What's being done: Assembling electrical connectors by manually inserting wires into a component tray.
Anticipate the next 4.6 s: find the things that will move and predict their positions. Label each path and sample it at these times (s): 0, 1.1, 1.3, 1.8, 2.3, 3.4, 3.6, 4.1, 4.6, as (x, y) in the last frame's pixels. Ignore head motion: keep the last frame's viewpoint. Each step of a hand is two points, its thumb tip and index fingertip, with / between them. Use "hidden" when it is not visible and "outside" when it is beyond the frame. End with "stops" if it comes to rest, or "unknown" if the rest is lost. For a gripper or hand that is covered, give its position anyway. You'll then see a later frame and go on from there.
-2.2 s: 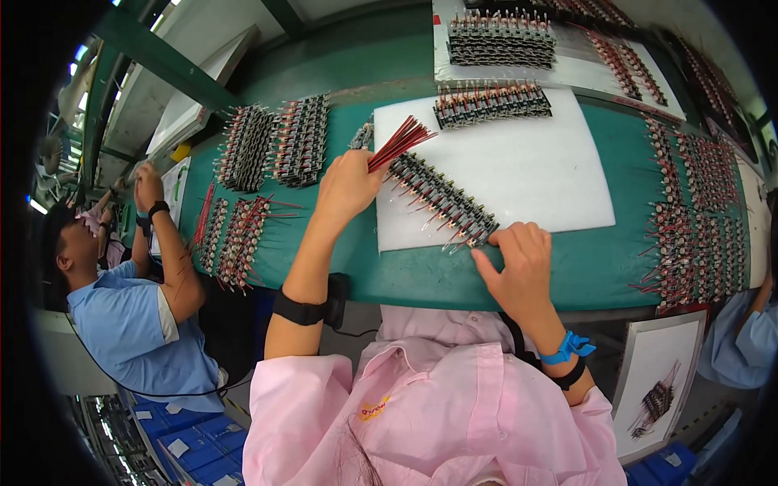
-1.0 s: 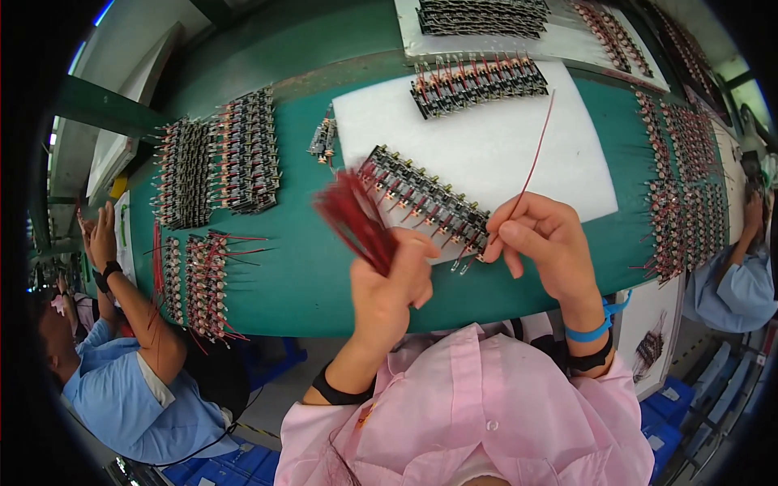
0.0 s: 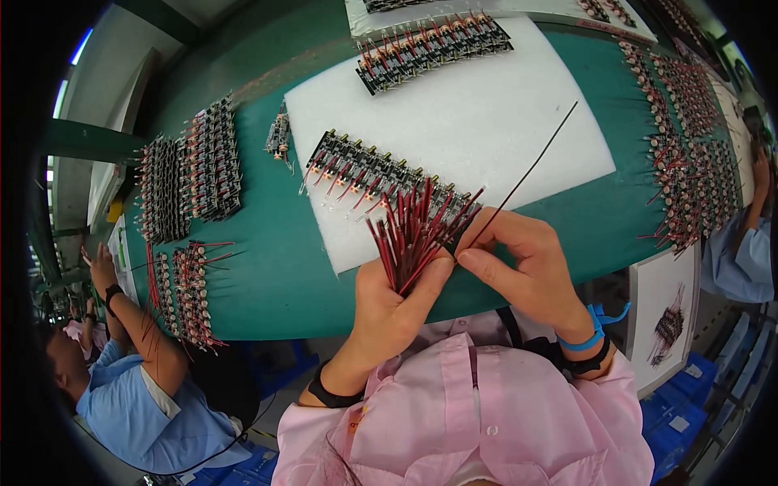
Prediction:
bundle of red and black wires: (413, 241) (485, 324) (484, 325) (479, 322) (484, 323) (319, 193) (340, 173) (339, 166) (372, 173)
single red and black wire: (521, 179) (519, 134) (524, 133) (517, 129) (526, 141) (445, 274) stops
single red and black wire: hidden hidden hidden hidden hidden hidden hidden (438, 106) (480, 104)
left hand: (444, 262)/(439, 260) (470, 278)/(428, 289) (467, 275)/(429, 286) (464, 272)/(429, 282) (466, 276)/(429, 286) (329, 187)/(365, 202) (358, 163)/(400, 164) (369, 188)/(394, 188) (419, 205)/(425, 206)
right hand: (470, 250)/(474, 253) (489, 196)/(495, 194) (490, 195)/(495, 192) (485, 194)/(496, 197) (488, 195)/(499, 197) (494, 197)/(489, 182) (432, 203)/(431, 193) (435, 177)/(440, 182) (435, 185)/(439, 182)

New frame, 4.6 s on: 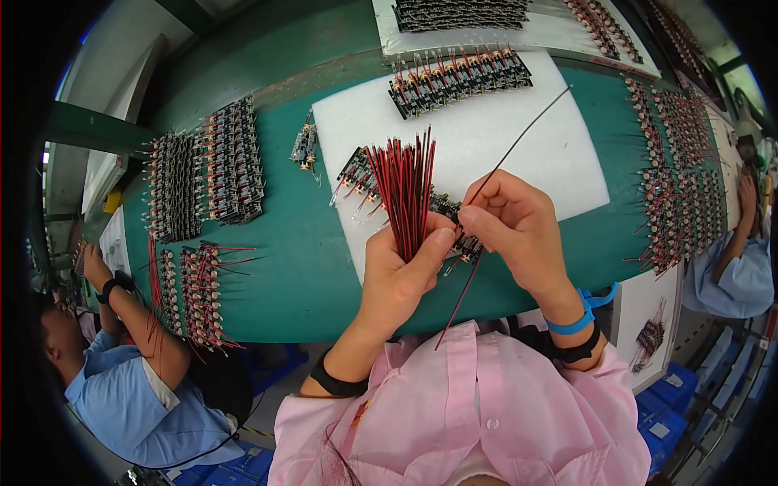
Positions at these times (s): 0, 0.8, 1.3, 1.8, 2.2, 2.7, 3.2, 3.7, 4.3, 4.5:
bundle of red and black wires: (406, 197) (338, 309) (383, 344) (459, 344) (468, 330) (469, 329) (470, 329) (471, 330) (471, 328) (419, 341)
single red and black wire: (511, 148) (538, 170) (528, 169) (532, 173) (535, 179) (537, 180) (533, 223) (537, 221) (529, 226) (516, 240)
left hand: (449, 230)/(451, 230) (392, 286)/(388, 300) (404, 289)/(395, 307) (458, 282)/(416, 295) (460, 276)/(421, 289) (462, 277)/(422, 290) (463, 279)/(422, 291) (465, 282)/(425, 292) (462, 280)/(426, 290) (439, 282)/(409, 292)
right hand: (466, 215)/(468, 212) (500, 215)/(504, 215) (491, 215)/(495, 214) (493, 216)/(498, 215) (495, 216)/(498, 215) (494, 218)/(498, 215) (491, 219)/(495, 216) (496, 219)/(495, 212) (493, 223)/(493, 215) (492, 226)/(491, 217)

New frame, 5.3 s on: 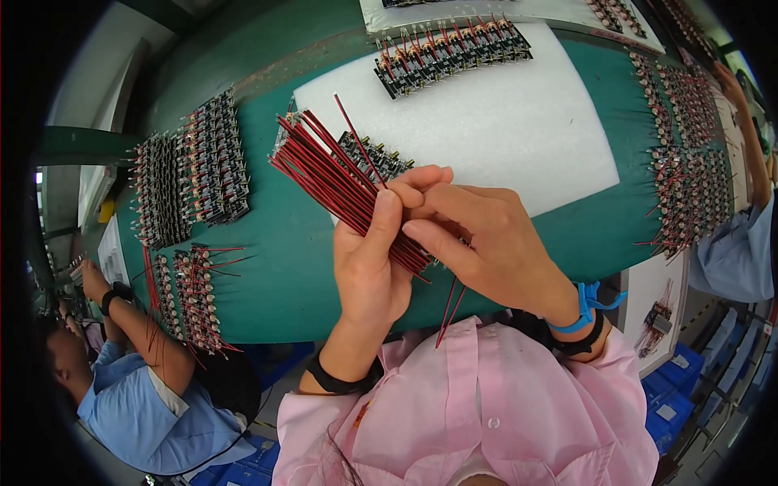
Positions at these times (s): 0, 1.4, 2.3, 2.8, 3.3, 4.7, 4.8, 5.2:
bundle of red and black wires: (340, 191) (328, 225) (235, 297) (427, 253) (416, 229) (386, 259) (385, 259) (399, 265)
single red and black wire: hidden (387, 241) (540, 136) (511, 123) (514, 144) (529, 131) (529, 134) (519, 130)
left hand: (384, 192)/(416, 196) (325, 211)/(360, 208) (281, 254)/(292, 275) (399, 249)/(394, 228) (434, 243)/(436, 229) (393, 243)/(392, 224) stops
right hand: (425, 222)/(428, 212) (436, 219)/(436, 219) (497, 196)/(497, 194) (469, 197)/(470, 196) (450, 222)/(457, 218) (482, 186)/(488, 183) (481, 187)/(488, 184) (479, 189)/(486, 189)

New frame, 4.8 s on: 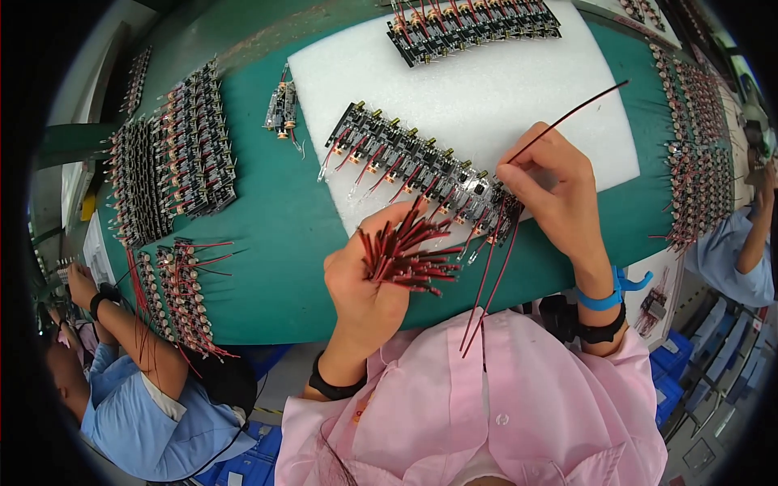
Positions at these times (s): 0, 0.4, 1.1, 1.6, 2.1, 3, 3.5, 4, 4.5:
bundle of red and black wires: (402, 253) (419, 260) (416, 259) (413, 256) (419, 256) (499, 289) (480, 354) (493, 331) (419, 353)
single red and black wire: (563, 118) (548, 112) (556, 124) (555, 124) (552, 139) (533, 178) (543, 162) (559, 151) (556, 163)
left hand: (412, 235)/(409, 212) (417, 237)/(413, 211) (408, 250)/(414, 208) (416, 234)/(413, 211) (420, 233)/(415, 211) (459, 253)/(467, 229) (484, 289)/(437, 282) (483, 272)/(439, 274) unknown

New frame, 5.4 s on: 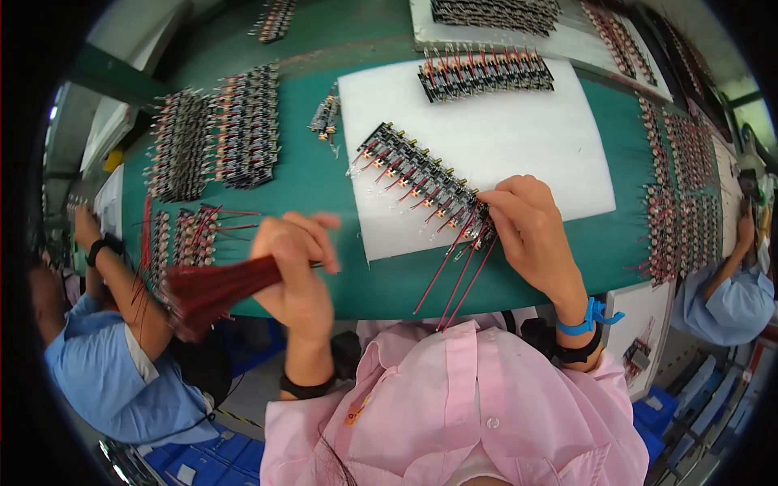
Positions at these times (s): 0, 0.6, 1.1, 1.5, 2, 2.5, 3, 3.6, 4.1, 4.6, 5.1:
bundle of red and black wires: (225, 287) outside (307, 0) outside outside (473, 44) (229, 74) (270, 167) (251, 174) (226, 246) (385, 203)
single red and black wire: hidden hidden hidden hidden hidden hidden hidden hidden hidden (583, 118) (514, 125)
black circuit board strip: (275, 18) (275, 18) (307, 14) outside (455, 1) (487, 78) (490, 72) stops
left hand: (271, 230)/(308, 248) (284, 13)/(272, 14) (292, 15)/(283, 16) (288, 3)/(275, 3) outside (456, 49)/(459, 37) (283, 107)/(299, 145) (319, 150)/(390, 130) (303, 163)/(366, 114) (271, 216)/(290, 248) (390, 202)/(392, 207)
right hand: (503, 212)/(493, 198) (551, 225)/(548, 220) (546, 230)/(545, 222) (544, 230)/(545, 222) (539, 227)/(540, 222) (538, 229)/(538, 224) (567, 218)/(566, 212) (394, 200)/(406, 190) (370, 202)/(380, 190) (548, 161)/(539, 167) (477, 174)/(475, 173)

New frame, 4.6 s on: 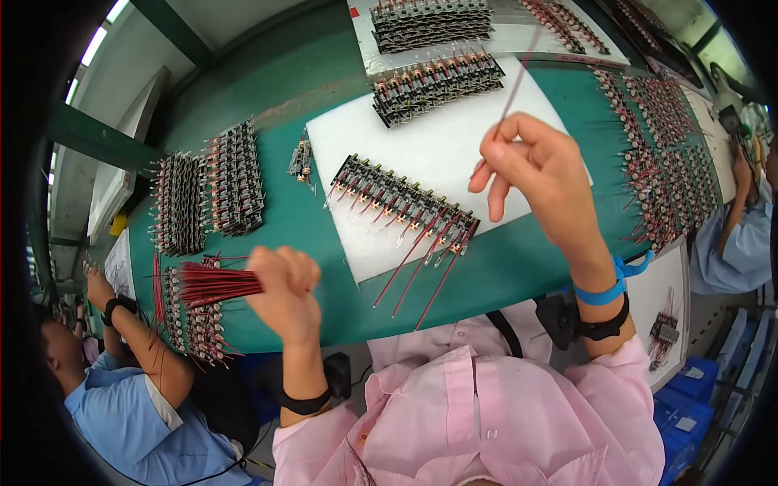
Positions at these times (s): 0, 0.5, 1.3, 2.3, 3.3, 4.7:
bundle of red and black wires: (222, 284) (356, 226) (368, 218) (287, 327) (325, 336) (260, 223)
single red and black wire: (512, 97) (455, 125) (416, 135) (487, 135) (488, 139) (424, 268)
left hand: (257, 253)/(281, 282) (361, 224)/(364, 229) (394, 230)/(396, 229) (333, 281)/(330, 311) (362, 284)/(355, 311) (277, 231)/(302, 242)
right hand: (489, 148)/(485, 157) (431, 180)/(431, 180) (409, 218)/(417, 222) (453, 193)/(458, 195) (452, 193)/(458, 193) (468, 210)/(448, 200)

